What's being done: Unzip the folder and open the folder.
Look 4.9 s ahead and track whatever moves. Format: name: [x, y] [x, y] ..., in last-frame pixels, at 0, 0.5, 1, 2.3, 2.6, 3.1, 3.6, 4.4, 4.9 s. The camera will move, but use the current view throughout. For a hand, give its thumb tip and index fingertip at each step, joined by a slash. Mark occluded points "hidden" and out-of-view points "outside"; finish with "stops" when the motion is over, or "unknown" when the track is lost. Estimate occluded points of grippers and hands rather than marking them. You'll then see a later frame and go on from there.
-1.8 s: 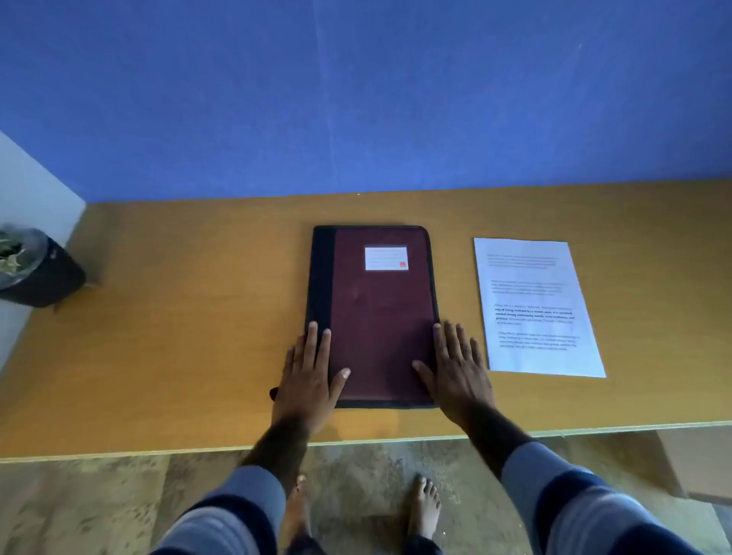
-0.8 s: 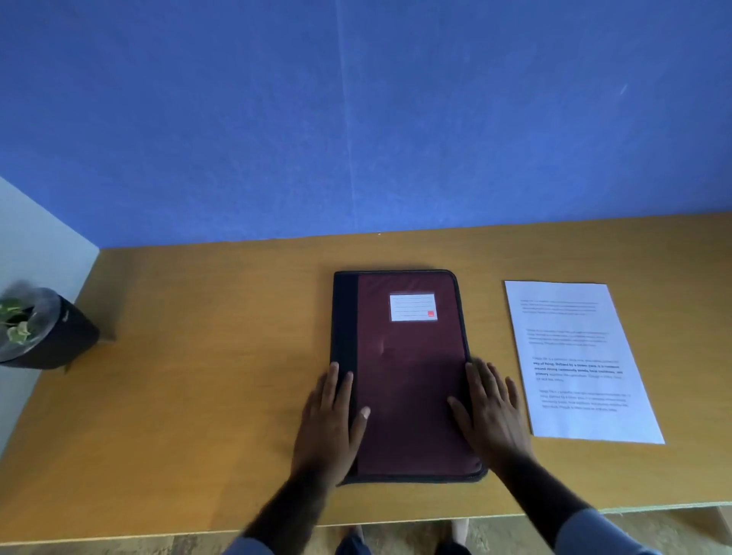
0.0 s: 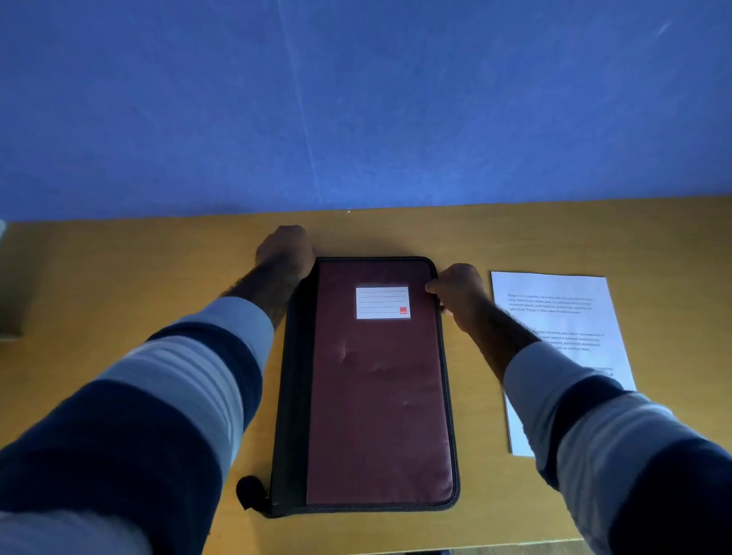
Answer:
right hand: [430, 287]/[433, 287] [426, 292]/[434, 292] [429, 287]/[439, 286] [438, 255]/[429, 259] [454, 275]/[444, 279] [463, 326]/[452, 328] [462, 357]/[459, 361] [467, 384]/[460, 387] [476, 484]/[465, 476]

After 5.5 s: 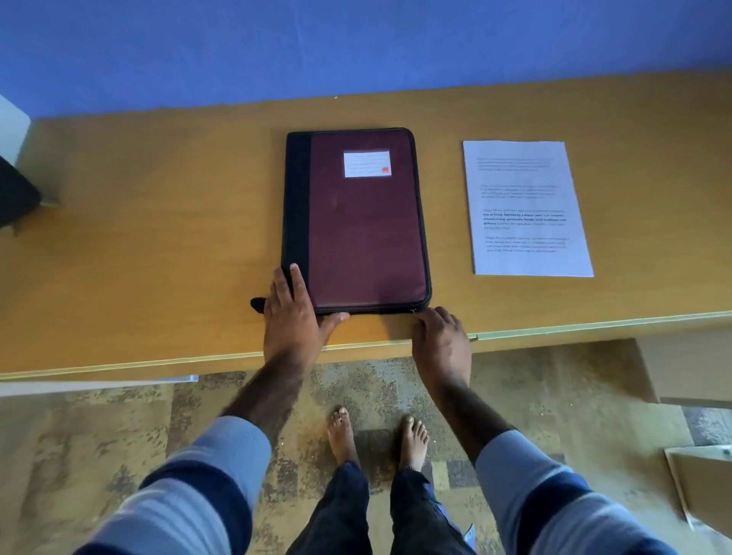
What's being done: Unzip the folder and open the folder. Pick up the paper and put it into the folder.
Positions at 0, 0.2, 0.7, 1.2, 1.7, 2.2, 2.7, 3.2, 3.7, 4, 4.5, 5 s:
maroon zip folder: [355, 217] [355, 218] [353, 216] [353, 216] [356, 216] [356, 217] [352, 208] [329, 212] [272, 224] [256, 238] stops
left hand: [348, 314]/[290, 267] [345, 312]/[288, 266] [334, 318]/[301, 292] [374, 314]/[353, 326] [334, 328]/[315, 328] [260, 339]/[239, 338] [374, 307]/[322, 250] [278, 231]/[262, 206] [128, 262]/[125, 247] [86, 287]/[45, 278] [119, 309]/[92, 307] [272, 283]/[248, 252]
right hand: [424, 326]/[418, 327] [403, 329]/[398, 333] [369, 321]/[371, 331] [417, 271]/[424, 282] [425, 273]/[427, 268] [425, 270]/[428, 267] [413, 252]/[415, 250] [380, 233]/[382, 231] [405, 255]/[424, 240] [400, 261]/[410, 254] [396, 251]/[403, 236] [344, 263]/[380, 231]

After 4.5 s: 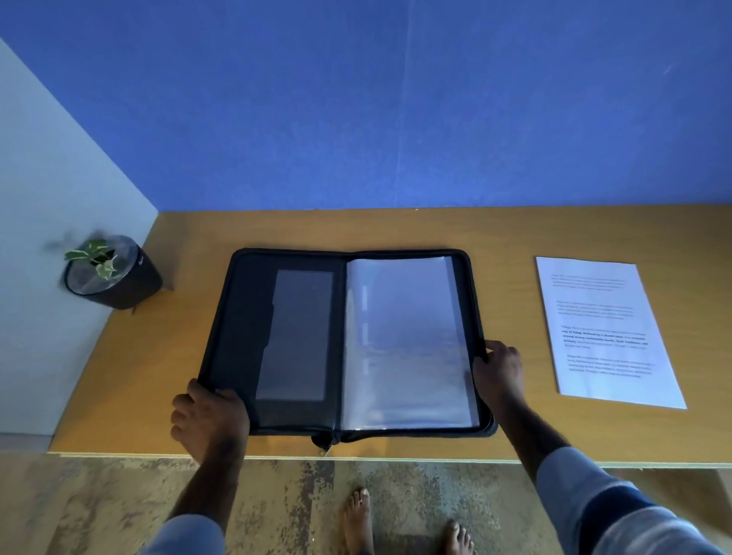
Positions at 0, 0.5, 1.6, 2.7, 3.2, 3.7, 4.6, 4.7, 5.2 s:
printed white paper sheets: [604, 328] [604, 328] [608, 329] [638, 305] [688, 267] [671, 286] [643, 274] [621, 272] [517, 229]
left hand: [220, 400]/[196, 396] [363, 388]/[340, 353] [572, 379]/[568, 335] [597, 308]/[560, 285] [658, 258]/[659, 246] [653, 274]/[652, 261] [625, 253]/[616, 249] [605, 241]/[583, 241] [384, 291]/[373, 268]
right hand: [480, 363]/[484, 347] [433, 374]/[465, 343] [640, 300]/[644, 266] [685, 309]/[669, 294] [725, 290]/[719, 269] [714, 304]/[702, 283] [688, 291]/[678, 280] [660, 282]/[650, 272] [562, 229]/[556, 224]

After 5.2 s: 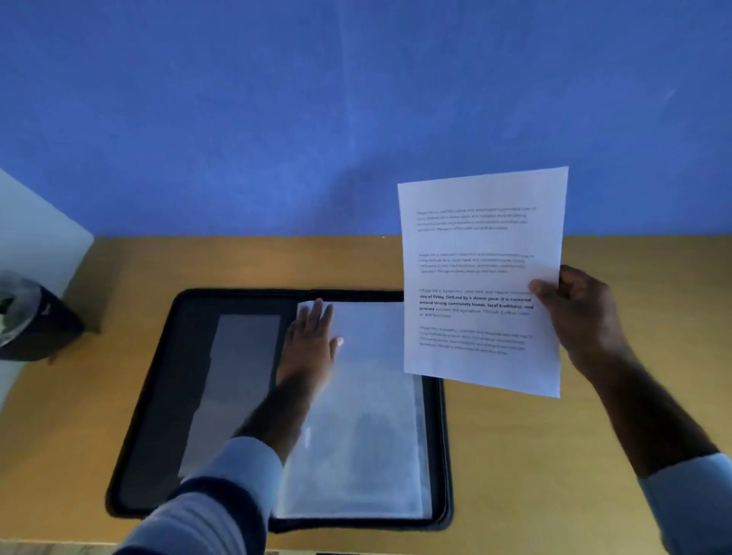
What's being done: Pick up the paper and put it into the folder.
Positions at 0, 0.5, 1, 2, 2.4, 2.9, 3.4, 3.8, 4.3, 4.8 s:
printed white paper sheets: [482, 283] [461, 267] [470, 253] [423, 183] [340, 192] [340, 196] [351, 201] [338, 208] [321, 225] [329, 235]
left hand: [336, 340]/[326, 311] [340, 322]/[333, 307] [337, 317]/[331, 318] [337, 313]/[343, 314] [341, 331]/[349, 325] [343, 335]/[350, 329] [348, 323]/[349, 325] [354, 315]/[353, 319] [360, 309]/[361, 310] [378, 326]/[380, 326]
right hand: [534, 286]/[526, 282] [508, 273]/[505, 275] [517, 261]/[510, 257] [475, 179]/[474, 180] [388, 178]/[393, 185] [382, 170]/[389, 178] [385, 167]/[390, 173] [379, 186]/[381, 192] [367, 217]/[370, 223] [374, 224]/[368, 227]

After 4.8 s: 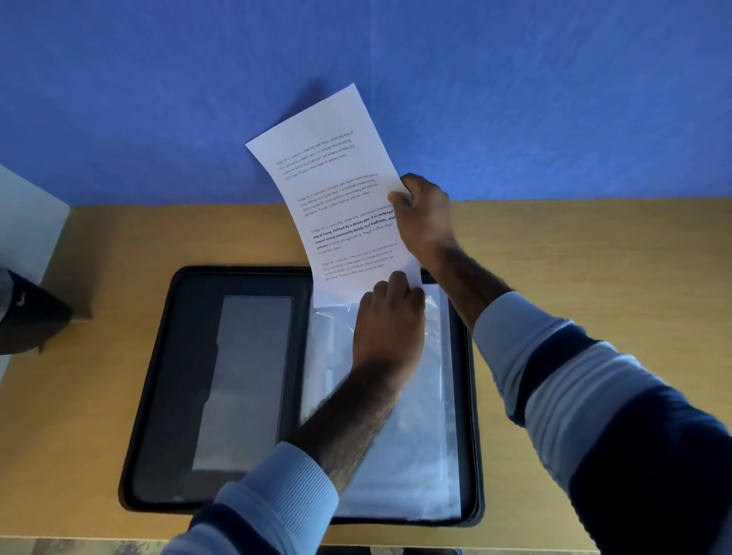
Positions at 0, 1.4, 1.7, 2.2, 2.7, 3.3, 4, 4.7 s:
printed white paper sheets: [345, 206] [373, 264] [376, 273] [375, 276] [378, 331] [374, 352] [373, 395] [378, 402]
left hand: [406, 312]/[408, 313] [424, 269]/[429, 281] [398, 291]/[399, 281] [381, 288]/[389, 286] [386, 287]/[392, 283] [375, 277]/[380, 282] [382, 279]/[387, 282] [357, 397]/[320, 353]
right hand: [400, 192]/[392, 195] [422, 264]/[414, 263] [420, 272]/[414, 266] [430, 230]/[419, 221] [427, 272]/[419, 253] [423, 266]/[400, 263] [407, 294]/[406, 298] [414, 393]/[441, 354]

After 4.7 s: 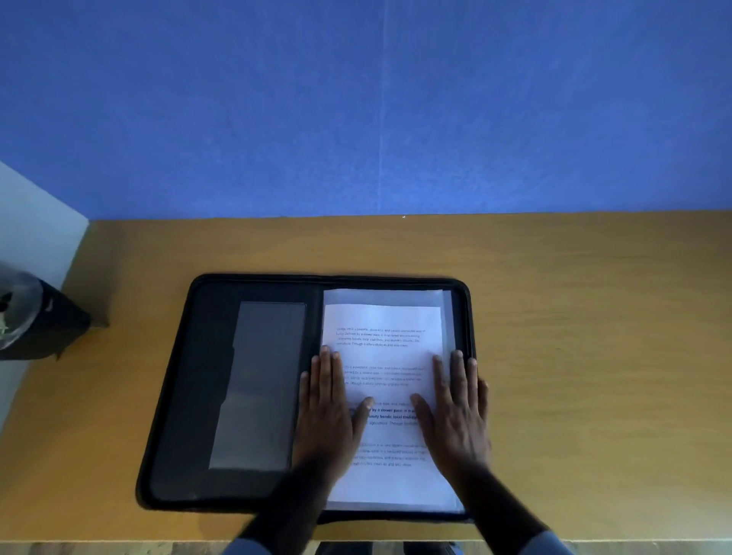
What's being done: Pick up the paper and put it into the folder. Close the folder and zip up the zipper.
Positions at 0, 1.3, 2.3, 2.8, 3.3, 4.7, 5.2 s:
maroon zip folder: [317, 389] [321, 387] [276, 454] [322, 492] [393, 415] [403, 376] [406, 372]
left hand: [366, 397]/[331, 356] [168, 438]/[140, 449] [13, 463]/[133, 422] unknown
right hand: [420, 392]/[445, 355] [437, 437]/[455, 388] [118, 481]/[172, 404] [200, 517]/[254, 416] [413, 477]/[422, 407] [457, 445]/[474, 396] [446, 442]/[473, 393]

